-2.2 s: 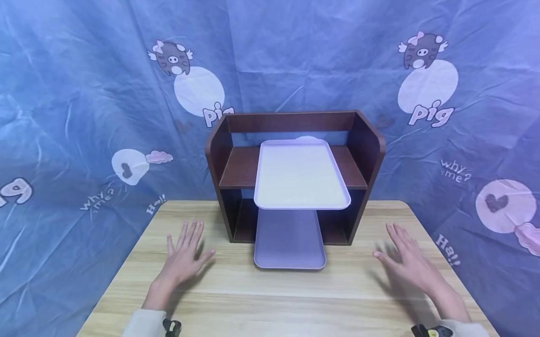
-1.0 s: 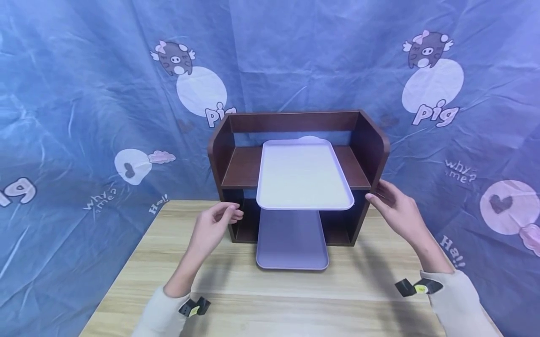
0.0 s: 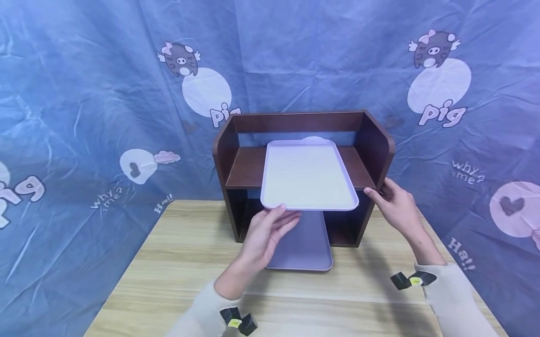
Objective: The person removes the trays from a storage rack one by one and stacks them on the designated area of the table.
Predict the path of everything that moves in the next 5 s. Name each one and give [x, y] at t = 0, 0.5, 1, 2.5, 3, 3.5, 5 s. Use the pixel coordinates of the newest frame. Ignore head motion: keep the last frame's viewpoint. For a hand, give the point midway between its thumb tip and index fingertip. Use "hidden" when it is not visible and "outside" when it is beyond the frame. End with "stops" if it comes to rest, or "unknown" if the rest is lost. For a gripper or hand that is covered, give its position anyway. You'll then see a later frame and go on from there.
lavender plastic tray: [306, 173] [306, 174] [301, 174] [291, 174] [291, 174] [289, 174] [297, 223]
left hand: [291, 206] [294, 201] [290, 203] [266, 199] [245, 193] [229, 190] [226, 214]

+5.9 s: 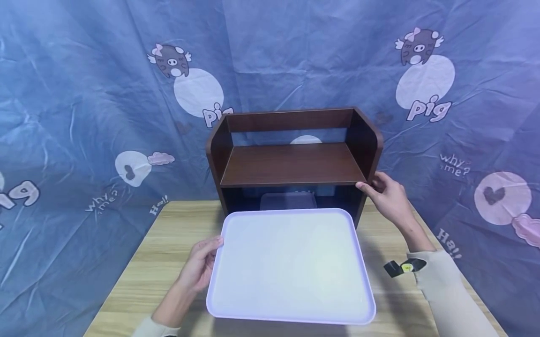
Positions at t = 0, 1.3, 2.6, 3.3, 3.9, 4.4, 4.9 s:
lavender plastic tray: [290, 261] [294, 307] [294, 313] stops
left hand: [225, 244] [238, 289] [244, 306] [241, 301] [240, 293] [248, 261] [257, 246]

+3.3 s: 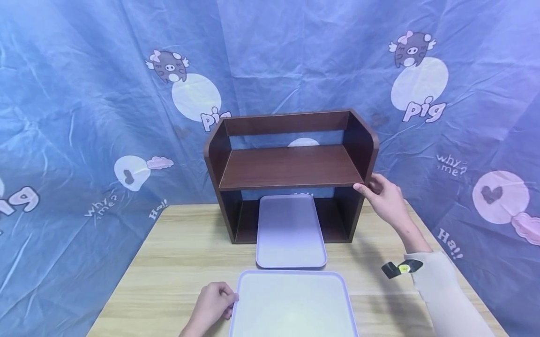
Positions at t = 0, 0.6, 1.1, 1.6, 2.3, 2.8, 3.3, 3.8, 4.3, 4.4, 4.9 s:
lavender plastic tray: [289, 229] [289, 229] [289, 229] [289, 229] [289, 229] [290, 228] [286, 225] [283, 218] [281, 218] stops
left hand: [240, 304] [239, 295] [246, 264] [256, 248] [266, 257] [265, 256] [266, 247] [261, 234] [266, 238] stops

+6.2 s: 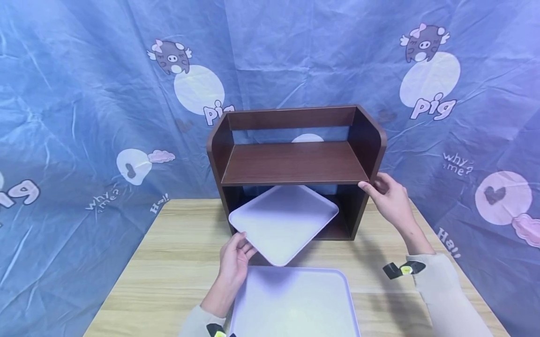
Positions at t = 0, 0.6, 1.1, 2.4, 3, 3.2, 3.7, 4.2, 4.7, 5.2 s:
lavender plastic tray: [283, 219] [286, 223] [287, 231] [287, 260] [291, 282] [291, 287] [291, 297] [292, 302] [293, 306] [294, 307]
left hand: [251, 235] [242, 233] [235, 235] [229, 253] [237, 268] [239, 272] [243, 282] [245, 290] [247, 293] [243, 295]

